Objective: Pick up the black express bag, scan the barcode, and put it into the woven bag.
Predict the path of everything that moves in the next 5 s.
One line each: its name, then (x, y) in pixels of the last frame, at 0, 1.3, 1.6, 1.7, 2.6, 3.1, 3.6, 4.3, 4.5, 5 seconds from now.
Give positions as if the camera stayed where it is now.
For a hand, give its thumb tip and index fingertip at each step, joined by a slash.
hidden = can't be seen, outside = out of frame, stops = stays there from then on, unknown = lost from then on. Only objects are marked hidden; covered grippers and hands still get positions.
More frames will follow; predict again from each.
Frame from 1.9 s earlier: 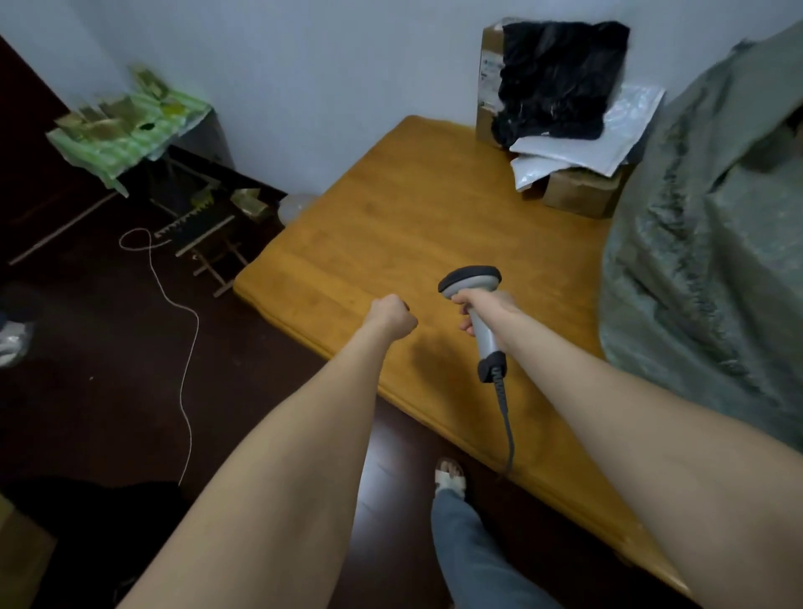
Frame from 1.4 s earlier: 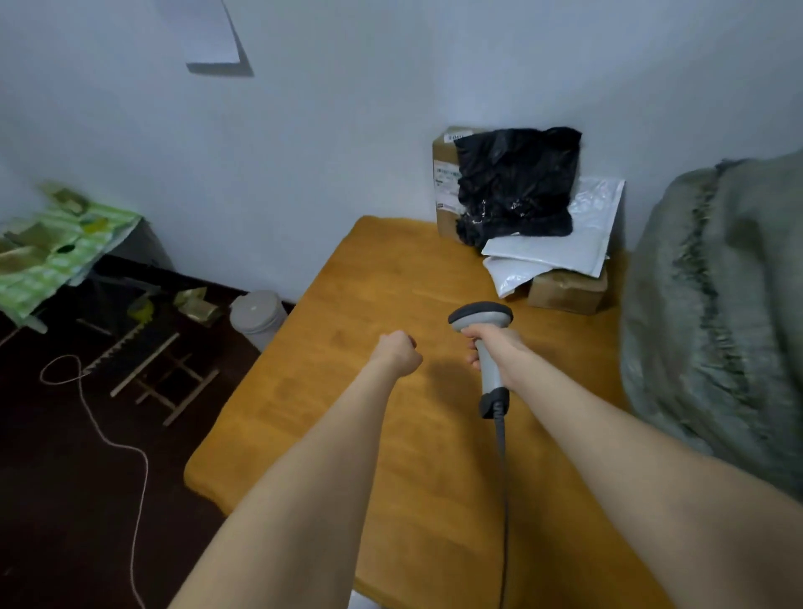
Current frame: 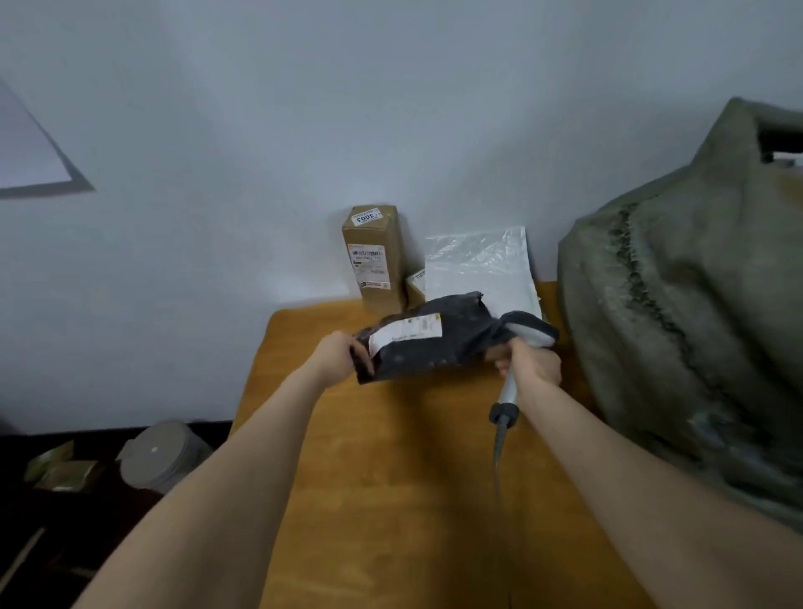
gray barcode scanner: (518, 358) (415, 392) (420, 383) (413, 382) (418, 375) (414, 379) (432, 357) outside outside outside
black express bag: (427, 338) (364, 376) (363, 389) (364, 390) (347, 376) (339, 376) (351, 359) outside outside outside
green woven sack: (696, 308) (696, 308) (696, 308) (696, 308) (696, 308) (696, 308) (696, 308) (696, 308) outside (799, 401)
left hand: (344, 360)/(377, 374) (370, 417)/(372, 412) (324, 365)/(296, 389) (344, 365)/(339, 405) (327, 392)/(322, 389) (322, 390)/(317, 389) (334, 369)/(331, 366) outside outside (784, 261)/(774, 247)
right hand: (505, 337)/(505, 354) (385, 393)/(400, 394) (398, 393)/(406, 373) (395, 394)/(397, 373) (393, 378)/(392, 382) (386, 381)/(388, 382) (401, 355)/(408, 358) outside outside outside

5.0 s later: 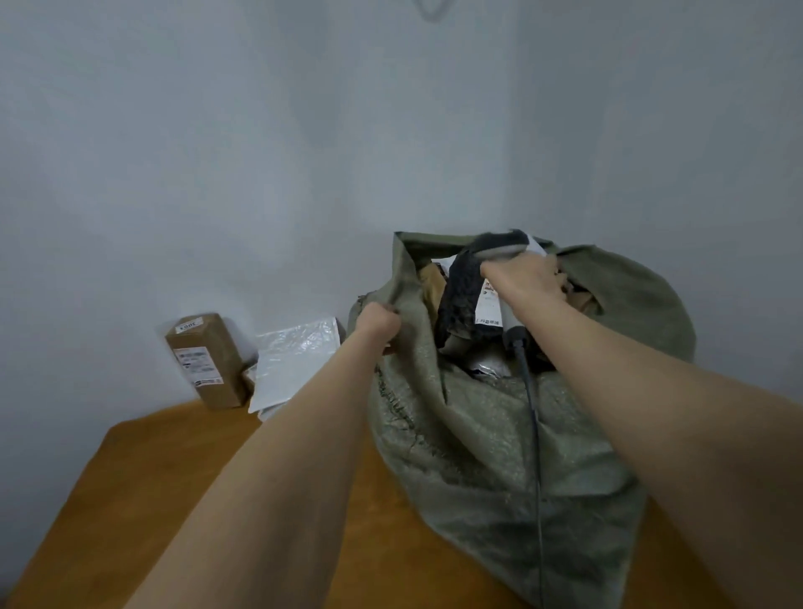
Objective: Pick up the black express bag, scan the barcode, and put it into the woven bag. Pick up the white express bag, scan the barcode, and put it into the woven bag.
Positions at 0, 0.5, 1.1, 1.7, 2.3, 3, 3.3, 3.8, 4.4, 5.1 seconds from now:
gray barcode scanner: (507, 283) (327, 333) (300, 384) (307, 386) (294, 361) (283, 410) (228, 430) (214, 435) (228, 416) (468, 222)
black express bag: (483, 295) (551, 361) stops
large white padded mailer: (295, 362) (295, 362) (300, 358) (310, 362) (299, 341) (207, 426) (191, 436) (209, 443) (219, 425) (346, 214)
green woven sack: (521, 414) (470, 353) stops
left hand: (394, 321)/(399, 313) (257, 371)/(257, 371) (262, 394)/(256, 398) (274, 401)/(264, 412) (264, 383)/(257, 380) (156, 466)/(150, 465) (175, 484)/(170, 482) (188, 488)/(183, 488) (179, 472)/(175, 469) (344, 262)/(334, 252)
right hand: (488, 265)/(512, 266) (310, 335)/(318, 333) (286, 381)/(301, 381) (290, 382)/(305, 384) (267, 354)/(283, 359) (251, 402)/(271, 408) (202, 427)/(213, 432) (188, 439)/(195, 437) (202, 417)/(211, 414) (438, 208)/(455, 211)

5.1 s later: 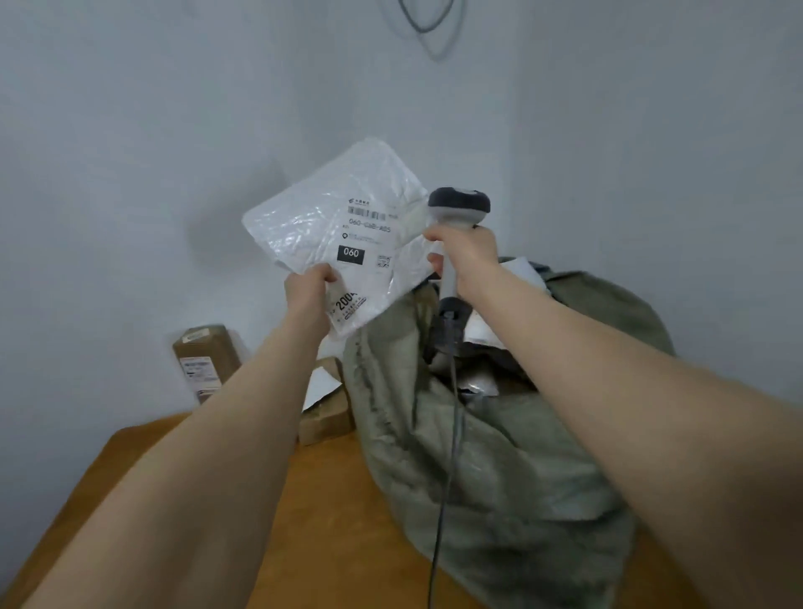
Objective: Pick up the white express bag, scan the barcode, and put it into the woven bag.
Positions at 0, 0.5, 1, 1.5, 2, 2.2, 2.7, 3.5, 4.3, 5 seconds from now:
gray barcode scanner: (453, 247) (580, 285) (532, 302) (517, 301) (408, 319) (333, 370) (308, 413) (283, 435) (221, 495) (208, 471)
large white padded mailer: (348, 235) (466, 316) (445, 323) (433, 324) (490, 311) stops
small white mailer: (319, 385) (319, 385) (319, 385) (319, 385) (319, 385) (319, 385) (290, 392) (236, 423) (169, 464) (159, 450)
green woven sack: (502, 433) (525, 436) (507, 437) (499, 440) (497, 404) stops
left hand: (337, 281)/(328, 271) (446, 348)/(400, 322) (414, 333)/(382, 315) (412, 333)/(391, 314) (292, 366)/(297, 360) (238, 412)/(243, 404) (288, 443)/(266, 406) (218, 468)/(224, 460) (147, 508)/(154, 495) (129, 494)/(139, 479)
right hand: (425, 233)/(441, 237) (563, 289)/(577, 286) (519, 298)/(528, 293) (502, 296)/(514, 294) (388, 321)/(385, 323) (314, 376)/(318, 375) (294, 414)/(293, 416) (264, 436)/(268, 439) (195, 499)/(200, 499) (178, 474)/(187, 474)

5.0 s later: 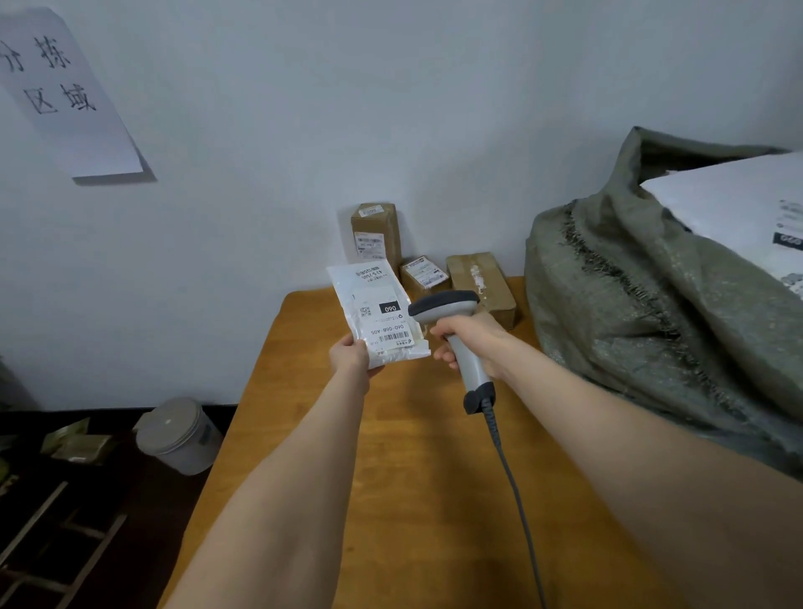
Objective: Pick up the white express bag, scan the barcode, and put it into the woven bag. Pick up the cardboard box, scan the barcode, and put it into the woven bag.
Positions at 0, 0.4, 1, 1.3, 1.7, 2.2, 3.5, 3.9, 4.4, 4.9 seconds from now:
gray barcode scanner: (459, 338) (564, 188) outside (774, 189) outside (538, 257) (488, 338) (479, 366) (466, 334) (443, 327)
small white mailer: (378, 313) (469, 188) (791, 132) (706, 196) (693, 187) stops
wide flat cardboard box: (482, 288) (482, 288) (482, 288) (482, 288) (482, 288) (482, 288) (439, 323) (456, 360) (413, 330) (387, 326)
green woven sack: (665, 314) (665, 314) (666, 357) (670, 345) (643, 317) stops
left hand: (361, 345)/(362, 334) (445, 229)/(450, 223) (719, 200)/(672, 193) (657, 170)/(647, 135) (648, 167)/(637, 166) (454, 262)/(456, 259) (437, 362)/(408, 325) (426, 360)/(408, 370) (403, 359)/(378, 362) (380, 364)/(355, 367)
right hand: (434, 335)/(437, 337) (532, 182)/(534, 185) outside (753, 181)/(743, 188) (796, 140)/(802, 138) (517, 253)/(521, 257) (470, 323)/(484, 334) (457, 355)/(467, 367) (441, 323)/(450, 332) (420, 322)/(421, 324)

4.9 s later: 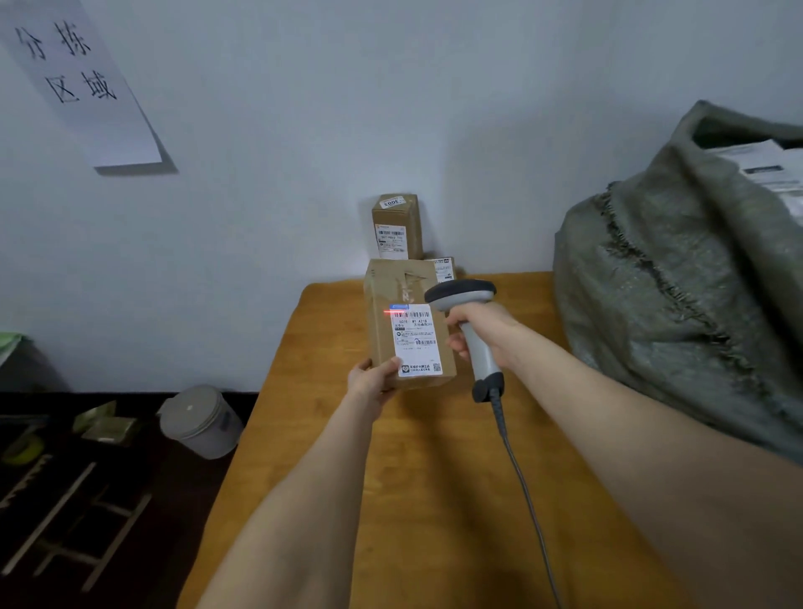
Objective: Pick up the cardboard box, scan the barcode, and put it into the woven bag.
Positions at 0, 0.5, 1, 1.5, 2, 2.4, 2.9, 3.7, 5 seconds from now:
gray barcode scanner: (472, 328) (480, 319) (641, 171) outside outside outside (583, 275) (466, 284) (525, 339)
wide flat cardboard box: (409, 323) (412, 311) (491, 154) outside (794, 165) outside outside stops
small cardboard box: (443, 269) (443, 269) (443, 269) (443, 269) (443, 269) (443, 269) (443, 269) (442, 283) (442, 335)
green woven sack: (684, 289) (684, 289) (684, 289) (684, 289) (684, 289) outside (671, 317) stops
left hand: (403, 363)/(376, 364) (401, 353)/(376, 354) (477, 184)/(471, 196) outside outside (763, 158)/(757, 143) (474, 274)/(471, 273) (436, 276)/(429, 285) (441, 356)/(412, 348)
right hand: (447, 322)/(448, 324) (452, 314)/(456, 314) (601, 137)/(606, 157) outside outside outside (559, 271)/(569, 275) (447, 277)/(457, 287) (496, 334)/(496, 336)

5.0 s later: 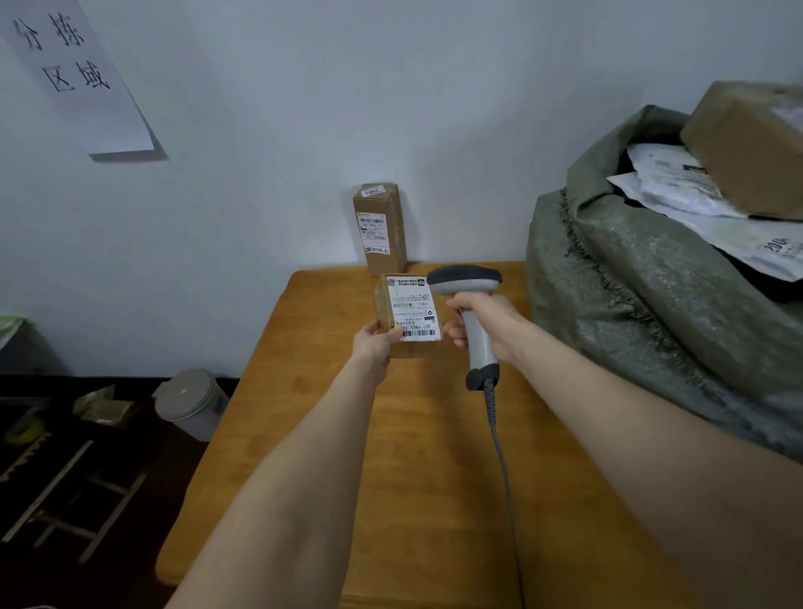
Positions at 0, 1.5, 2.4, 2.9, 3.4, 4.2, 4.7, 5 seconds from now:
gray barcode scanner: (473, 313) (505, 283) outside outside outside (536, 237) (422, 229) (416, 231)
small cardboard box: (408, 314) (426, 269) outside (757, 255) hidden hidden hidden hidden
green woven sack: (665, 295) (665, 295) (642, 338) (636, 339) (639, 341) (624, 296) stops
left hand: (404, 332)/(380, 326) (413, 276)/(400, 277) (737, 275)/(650, 286) (698, 207)/(681, 205) (730, 184)/(688, 201) (422, 253)/(435, 260) (358, 212)/(341, 212) (374, 195)/(363, 191)
right hand: (446, 308)/(448, 310) (473, 271)/(475, 277) outside (784, 235)/(778, 239) outside (510, 231)/(516, 236) (408, 225)/(415, 227) (399, 223)/(406, 229)

